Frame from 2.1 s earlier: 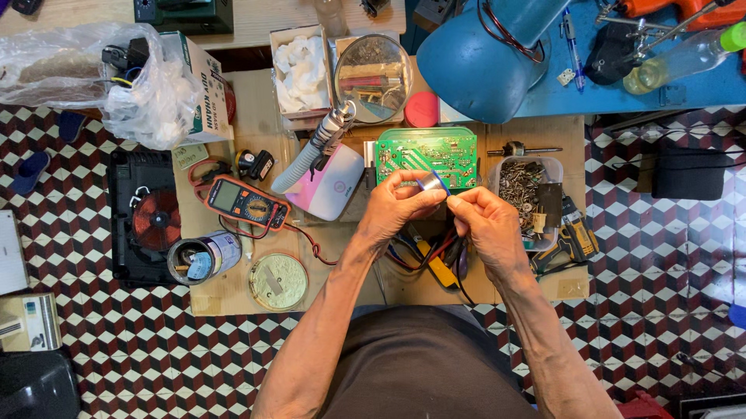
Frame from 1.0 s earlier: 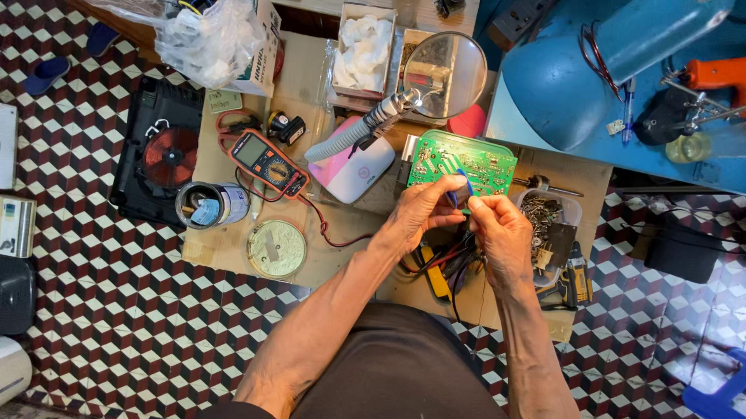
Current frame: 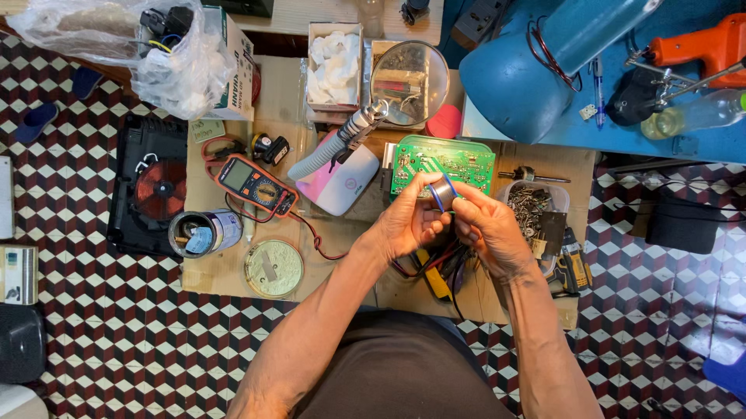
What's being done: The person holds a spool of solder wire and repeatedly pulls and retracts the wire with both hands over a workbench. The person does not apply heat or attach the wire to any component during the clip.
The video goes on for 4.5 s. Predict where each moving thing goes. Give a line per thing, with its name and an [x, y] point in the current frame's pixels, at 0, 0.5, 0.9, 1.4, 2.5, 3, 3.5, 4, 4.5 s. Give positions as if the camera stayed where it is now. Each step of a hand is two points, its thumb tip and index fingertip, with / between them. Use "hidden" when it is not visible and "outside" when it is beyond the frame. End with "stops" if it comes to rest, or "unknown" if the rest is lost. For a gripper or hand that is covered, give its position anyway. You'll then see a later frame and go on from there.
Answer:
left hand: [434, 172]/[447, 204] [426, 174]/[446, 207] [456, 209]/[447, 171] [450, 200]/[436, 175] [429, 173]/[451, 205] [455, 217]/[444, 176] [441, 198]/[442, 184] [430, 181]/[447, 195] [425, 177]/[442, 199]
right hand: [460, 203]/[445, 185] [467, 200]/[450, 190] [465, 197]/[451, 205] [465, 203]/[451, 197] [463, 205]/[449, 191] [465, 205]/[453, 202] [468, 207]/[455, 196] stops

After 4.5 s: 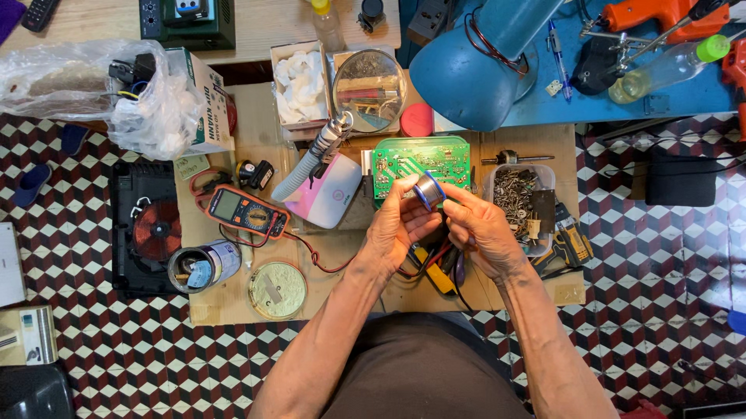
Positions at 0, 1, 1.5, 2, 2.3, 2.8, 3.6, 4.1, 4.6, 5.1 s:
left hand: [406, 178]/[429, 195] [408, 184]/[436, 215] [438, 223]/[422, 177] [440, 216]/[420, 183] [439, 219]/[423, 185] [441, 221]/[427, 187] [440, 214]/[424, 185] [431, 208]/[421, 185] [417, 192]/[420, 187] [414, 195]/[415, 193]
right hand: [450, 206]/[437, 186] [448, 207]/[431, 189] [448, 202]/[433, 195] [446, 206]/[449, 203] [440, 210]/[440, 215] [446, 208]/[446, 213] [449, 207]/[448, 214] [447, 209]/[446, 216] [443, 209]/[443, 217] [438, 209]/[438, 217]

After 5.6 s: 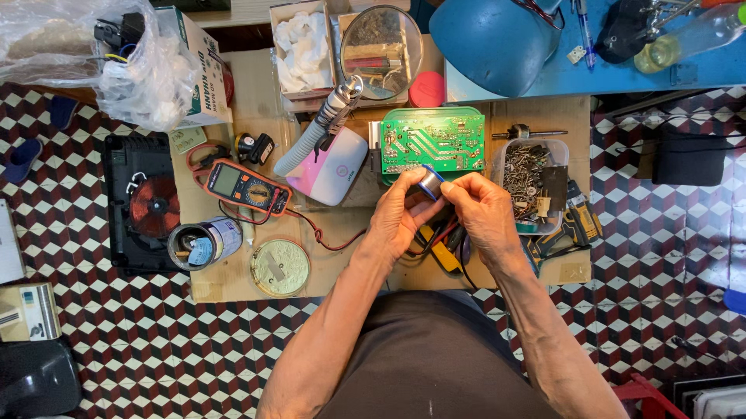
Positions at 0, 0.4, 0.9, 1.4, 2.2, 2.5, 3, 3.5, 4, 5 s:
blue spool of solder wire: [428, 183] [427, 176] [420, 159] [434, 157] [437, 148] [436, 152] [432, 156] stops
left hand: [416, 174]/[423, 176] [411, 163]/[424, 172] [400, 142]/[419, 161] [408, 140]/[425, 150] [445, 148]/[433, 130] [433, 140]/[428, 135] [420, 139]/[423, 146] [415, 142]/[430, 157] stops
right hand: [446, 186]/[447, 195] [447, 179]/[450, 181] [445, 172]/[433, 149] [453, 167]/[445, 141] [456, 167]/[454, 157] [458, 166]/[456, 159] [452, 168]/[447, 158] [450, 170]/[440, 159] [456, 168]/[452, 150] [455, 174]/[447, 157]

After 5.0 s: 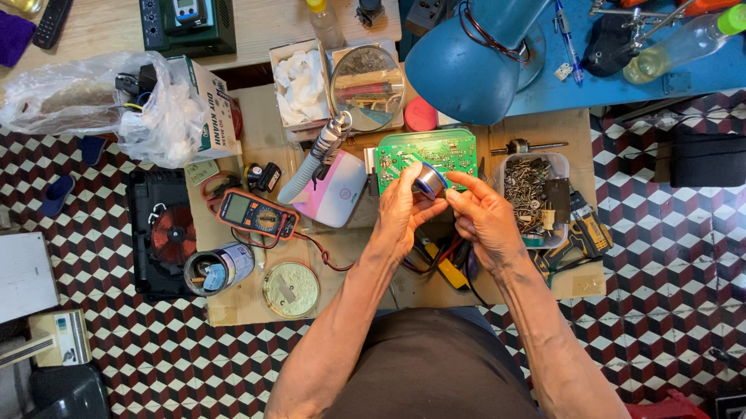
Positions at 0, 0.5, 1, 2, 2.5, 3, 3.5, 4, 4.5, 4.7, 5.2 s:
left hand: [414, 165]/[428, 174] [411, 166]/[432, 179] [415, 171]/[436, 188] [442, 194]/[427, 163] [426, 189]/[412, 158] [428, 183]/[414, 159] [420, 174]/[416, 167] [408, 168]/[436, 185] [412, 171]/[421, 180] [444, 211]/[426, 168] [441, 202]/[427, 169]
right hand: [454, 194]/[448, 177] [455, 195]/[448, 177] [452, 196]/[439, 176] [451, 189]/[437, 185] [451, 196]/[438, 188] [446, 193]/[443, 198] [448, 189]/[447, 195] [453, 196]/[439, 172] [451, 198]/[435, 182] [451, 194]/[436, 179] [450, 195]/[445, 180]

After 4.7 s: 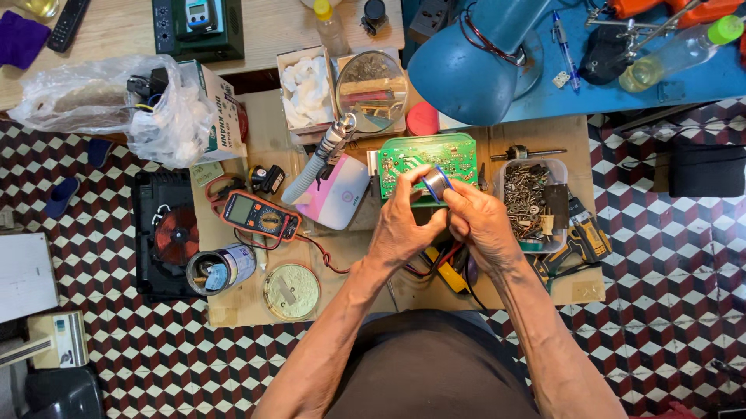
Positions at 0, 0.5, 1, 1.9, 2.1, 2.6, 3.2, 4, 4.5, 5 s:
blue spool of solder wire: [436, 184] [430, 187] [431, 189] [435, 185] [433, 185] [434, 195] [439, 211] [453, 226] [456, 227] [460, 226]
left hand: [443, 211]/[424, 169] [440, 202]/[426, 170] [440, 205]/[427, 173] [440, 195]/[429, 175] [438, 191]/[426, 177] [419, 186]/[413, 169] [430, 221]/[433, 181] [441, 241]/[450, 201] [445, 243]/[452, 204] [448, 244]/[453, 203]
right hand: [449, 195]/[435, 181] [448, 196]/[443, 182] [451, 198]/[453, 203] [455, 194]/[456, 201] [454, 193]/[456, 199] [447, 196]/[448, 200] [452, 198]/[448, 198] [461, 200]/[458, 206] stops

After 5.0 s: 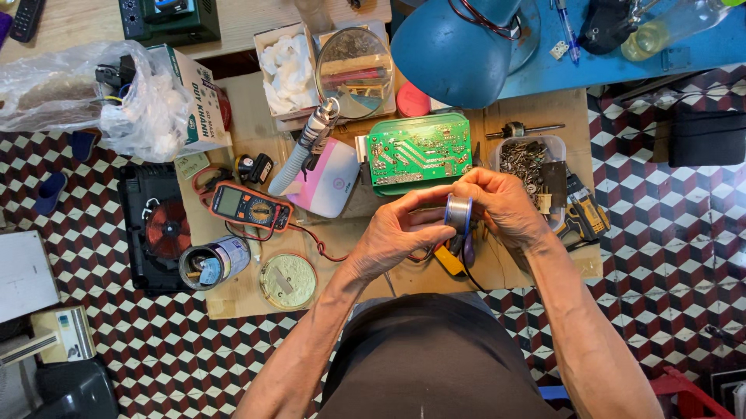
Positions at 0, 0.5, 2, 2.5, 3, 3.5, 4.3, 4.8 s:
blue spool of solder wire: [458, 214] [436, 183] [443, 192] [440, 198] stops
left hand: [446, 234]/[450, 191] [414, 178]/[433, 176] [429, 181]/[438, 177] [425, 182]/[439, 185] [424, 190]/[433, 184] [427, 205]/[429, 180] [428, 197]/[427, 182] [422, 198]/[435, 179]
right hand: [463, 185]/[459, 190] [451, 198]/[449, 203] [445, 176]/[449, 172] [442, 172]/[443, 166] [441, 177]/[442, 174] [440, 182]/[442, 184] [452, 179]/[454, 185] [449, 183]/[446, 184]

